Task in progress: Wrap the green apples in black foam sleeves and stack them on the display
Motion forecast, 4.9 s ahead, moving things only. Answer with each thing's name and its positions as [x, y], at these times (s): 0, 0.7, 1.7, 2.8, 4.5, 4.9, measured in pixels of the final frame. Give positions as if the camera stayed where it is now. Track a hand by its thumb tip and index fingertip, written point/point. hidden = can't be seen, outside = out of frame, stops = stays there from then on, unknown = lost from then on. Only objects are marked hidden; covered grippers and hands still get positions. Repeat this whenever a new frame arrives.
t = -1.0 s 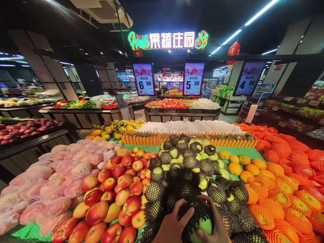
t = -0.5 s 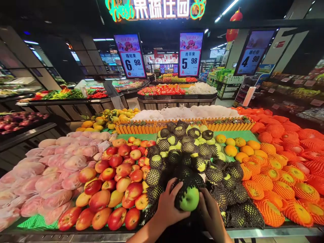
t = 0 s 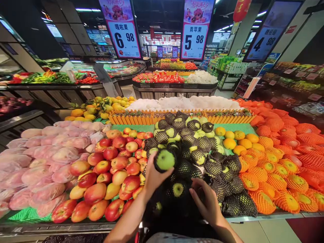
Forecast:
green apple in black foam sleeve: [165, 160] [160, 146] stops
black foam sleeve: hidden [216, 188] [254, 204] [261, 167] [291, 209] [304, 230]
left hand: [171, 166]/[159, 151] [163, 150]/[149, 137] [236, 193]/[232, 193] [234, 178]/[229, 173] [245, 190]/[255, 196] [236, 193]/[249, 197]
right hand: [192, 189]/[191, 180] [215, 194]/[215, 187] [258, 198]/[250, 204] [249, 152]/[240, 155] [282, 196]/[269, 188] [273, 212]/[266, 204]

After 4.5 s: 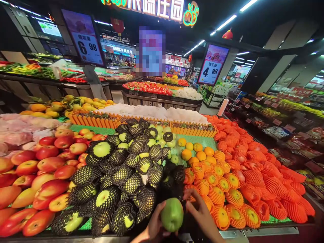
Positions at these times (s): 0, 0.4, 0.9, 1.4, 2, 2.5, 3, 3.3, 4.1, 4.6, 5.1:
green apple: [172, 215] [168, 209] [170, 197] [165, 187] [163, 182] [169, 186] [160, 194] [158, 198] [160, 192] [157, 179] [166, 183]
black foam sleeve: [191, 219] [190, 241] [180, 224] [183, 211] [175, 206] [172, 221] [184, 188] [184, 202] [184, 215] [174, 212] [167, 213]
left hand: [165, 199]/[176, 207] [157, 203]/[173, 208] [163, 193]/[180, 195] [158, 183]/[172, 191] [155, 182]/[172, 181] [159, 187]/[179, 187] [147, 186]/[165, 183] [147, 186]/[166, 192] [148, 183]/[166, 184] [151, 176]/[162, 176] [157, 189]/[165, 177]
right hand: [187, 205]/[185, 198] [171, 222]/[172, 214] [178, 197]/[182, 206] [186, 196]/[182, 196] [179, 209]/[181, 214] [178, 207]/[178, 206] [195, 190]/[198, 191] [210, 188]/[203, 188] [181, 204]/[178, 205] [173, 200]/[166, 192] [163, 207]/[161, 205]

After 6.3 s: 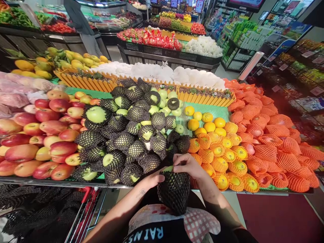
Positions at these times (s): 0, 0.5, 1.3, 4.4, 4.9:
green apple: [171, 179] [176, 174] [177, 167] [202, 159] [199, 139]
black foam sleeve: [174, 190] [179, 180] [177, 167] [202, 159] [199, 139]
left hand: [164, 176]/[177, 167] [168, 167]/[177, 167] [167, 161]/[174, 162] [188, 142]/[189, 135] [182, 135]/[182, 127]
right hand: [172, 171]/[173, 170] [173, 156]/[174, 159] [189, 166]/[190, 165] [208, 163]/[200, 154] unknown

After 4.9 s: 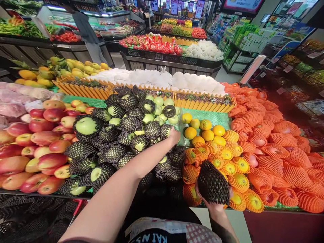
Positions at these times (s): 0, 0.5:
green apple: [194, 151] [193, 134]
black foam sleeve: [194, 151] [193, 134]
left hand: [178, 144]/[179, 135] [172, 141]/[177, 127]

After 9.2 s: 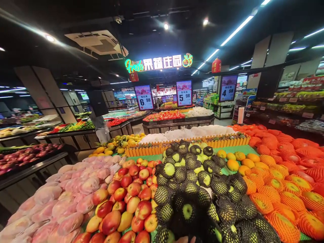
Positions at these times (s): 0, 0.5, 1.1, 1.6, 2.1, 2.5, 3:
green apple: hidden hidden [281, 166] [240, 146] [245, 148] [241, 149] [241, 149]
black foam sleeve: hidden hidden [280, 165] [240, 146] [245, 148] [241, 149] [241, 149]

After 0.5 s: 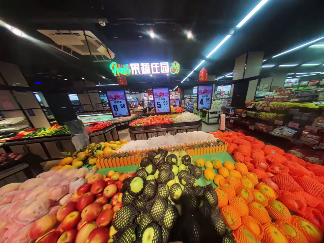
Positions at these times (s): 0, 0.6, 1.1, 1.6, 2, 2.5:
green apple: hidden [236, 181] [204, 159] [206, 162] [201, 163] [201, 163]
black foam sleeve: hidden [235, 181] [204, 159] [206, 162] [201, 163] [201, 163]

